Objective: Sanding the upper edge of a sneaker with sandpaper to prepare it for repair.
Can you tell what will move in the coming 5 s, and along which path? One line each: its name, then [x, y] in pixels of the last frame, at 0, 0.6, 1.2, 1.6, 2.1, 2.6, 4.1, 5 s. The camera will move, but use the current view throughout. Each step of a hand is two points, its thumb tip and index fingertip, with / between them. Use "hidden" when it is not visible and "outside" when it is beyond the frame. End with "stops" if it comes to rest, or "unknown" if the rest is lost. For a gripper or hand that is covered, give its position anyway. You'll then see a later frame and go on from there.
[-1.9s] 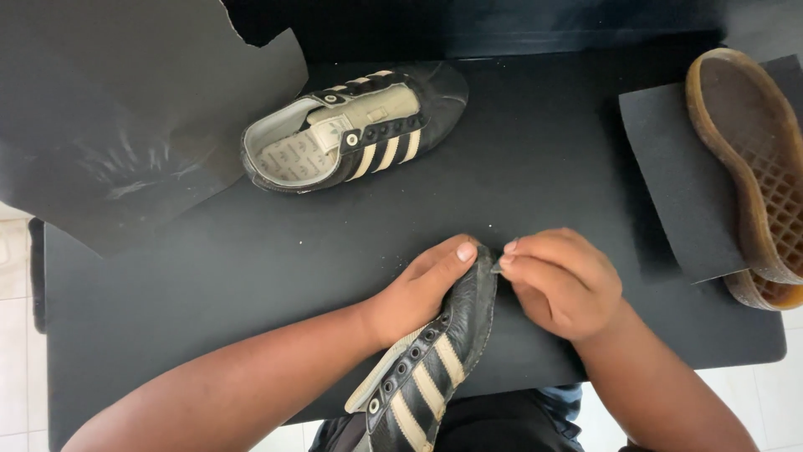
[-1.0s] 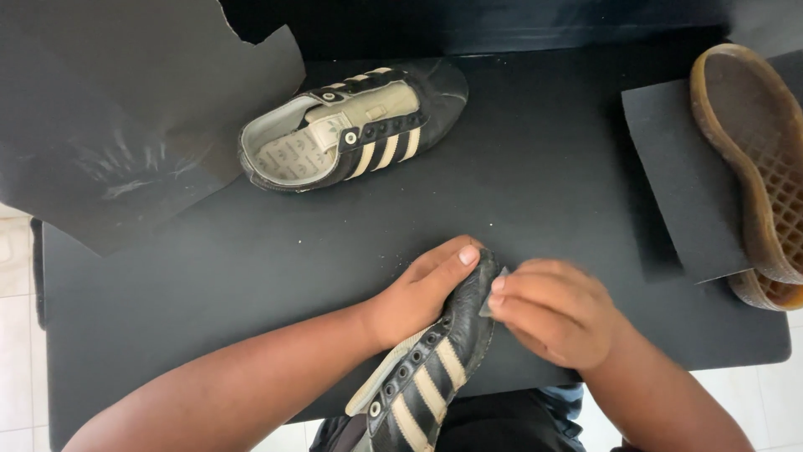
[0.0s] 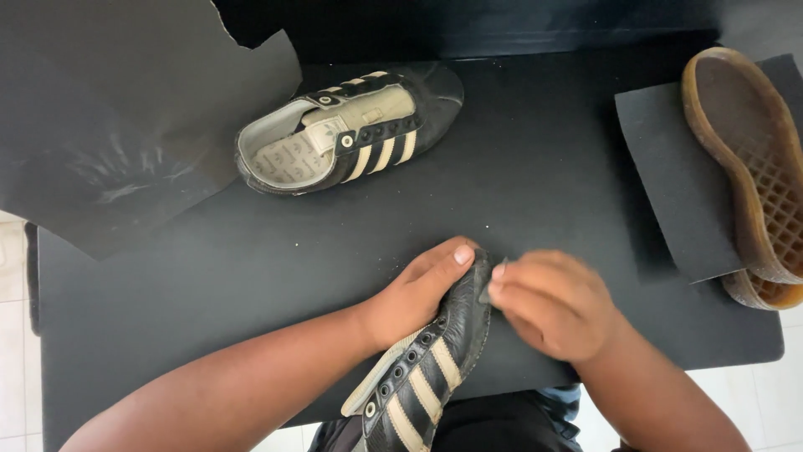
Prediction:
small piece of sandpaper: [489, 288] [498, 263] [492, 288] [495, 276] [493, 280] [488, 296] [496, 280] [488, 298]
right hand: [498, 297]/[492, 290] [513, 262]/[504, 263] [507, 292]/[493, 284] [508, 276]/[498, 272] [507, 279]/[497, 274] [503, 300]/[489, 292] [512, 282]/[499, 277] [503, 296]/[491, 294]

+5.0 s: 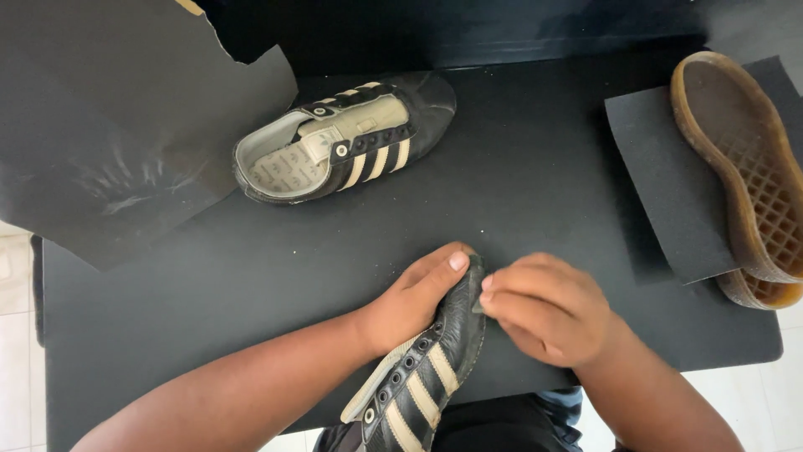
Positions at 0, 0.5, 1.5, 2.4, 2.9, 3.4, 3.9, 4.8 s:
small piece of sandpaper: [479, 303] [485, 287] [482, 301] [496, 275] [489, 298] [493, 291] [497, 280] [490, 292]
right hand: [495, 301]/[482, 299] [501, 288]/[488, 285] [498, 299]/[485, 298] [513, 270]/[499, 275] [507, 296]/[490, 297] [510, 287]/[493, 289] [510, 277]/[500, 279] [509, 291]/[492, 288]

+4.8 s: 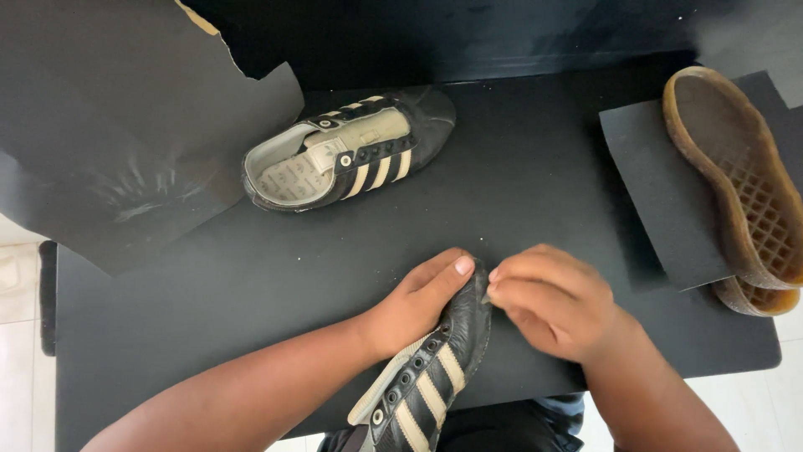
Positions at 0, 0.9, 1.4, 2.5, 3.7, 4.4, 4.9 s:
right hand: [503, 294]/[487, 292] [503, 287]/[491, 287] [500, 288]/[486, 293] [504, 292]/[489, 292] [512, 277]/[495, 280] [513, 268]/[493, 281] [499, 301]/[483, 309]

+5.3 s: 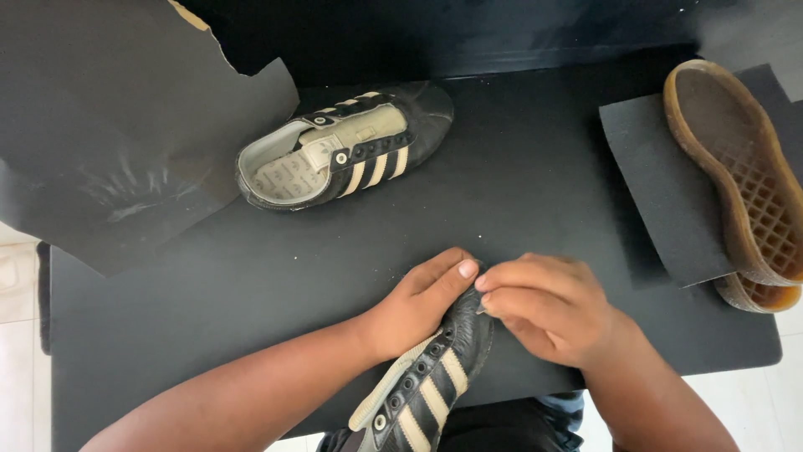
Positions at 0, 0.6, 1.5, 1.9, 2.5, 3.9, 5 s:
small piece of sandpaper: [482, 306] [490, 290] [487, 307] [492, 300] [489, 300] [498, 285] [496, 288]
right hand: [502, 303]/[484, 305] [511, 292]/[492, 291] [503, 312]/[481, 310] [508, 299]/[487, 302] [496, 302]/[481, 303] [509, 289]/[492, 291] [506, 296]/[492, 296]

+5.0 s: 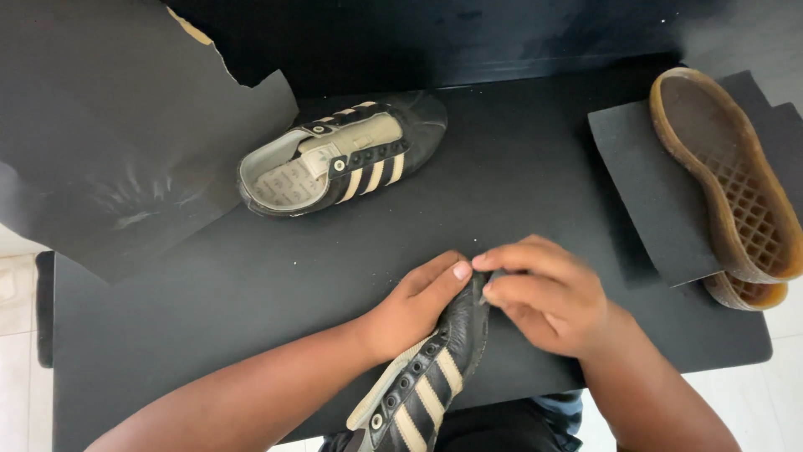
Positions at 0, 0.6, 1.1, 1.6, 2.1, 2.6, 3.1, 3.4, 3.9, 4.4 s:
small piece of sandpaper: [488, 288] [486, 296] [488, 289] [481, 304] [489, 279] [482, 301] [485, 293] [483, 301] [491, 280] [481, 303]
right hand: [498, 294]/[484, 295] [500, 307]/[485, 304] [499, 294]/[489, 296] [497, 310]/[479, 313] [504, 286]/[488, 289] [495, 309]/[478, 309] [498, 306]/[480, 305] [493, 307]/[474, 312] [504, 287]/[490, 292] [492, 316]/[476, 316]

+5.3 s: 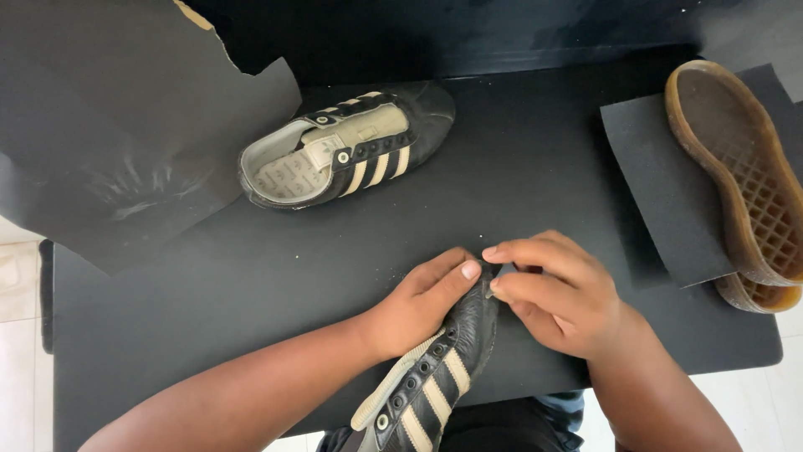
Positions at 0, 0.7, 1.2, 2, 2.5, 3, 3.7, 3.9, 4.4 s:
black sneaker upper with cream stripes: [430, 374] [429, 374] [426, 375] [426, 374] [424, 372] [421, 372] stops
small piece of sandpaper: [498, 277] [498, 276] [487, 301] [487, 302] [494, 291] [486, 320] [487, 317] [492, 299] [485, 314]
left hand: [466, 263]/[480, 291] [464, 262]/[476, 293] [464, 262]/[475, 291] [461, 263]/[475, 290] [461, 261]/[476, 290] [465, 260]/[456, 291] [462, 259]/[459, 292] [457, 265]/[473, 289] [462, 258]/[456, 292]
right hand: [512, 293]/[495, 290] [510, 284]/[495, 289] [502, 315]/[482, 311] [502, 313]/[483, 313] [506, 295]/[491, 301] [503, 335]/[485, 327] [495, 330]/[486, 324] [499, 311]/[485, 309] [500, 329]/[486, 318]

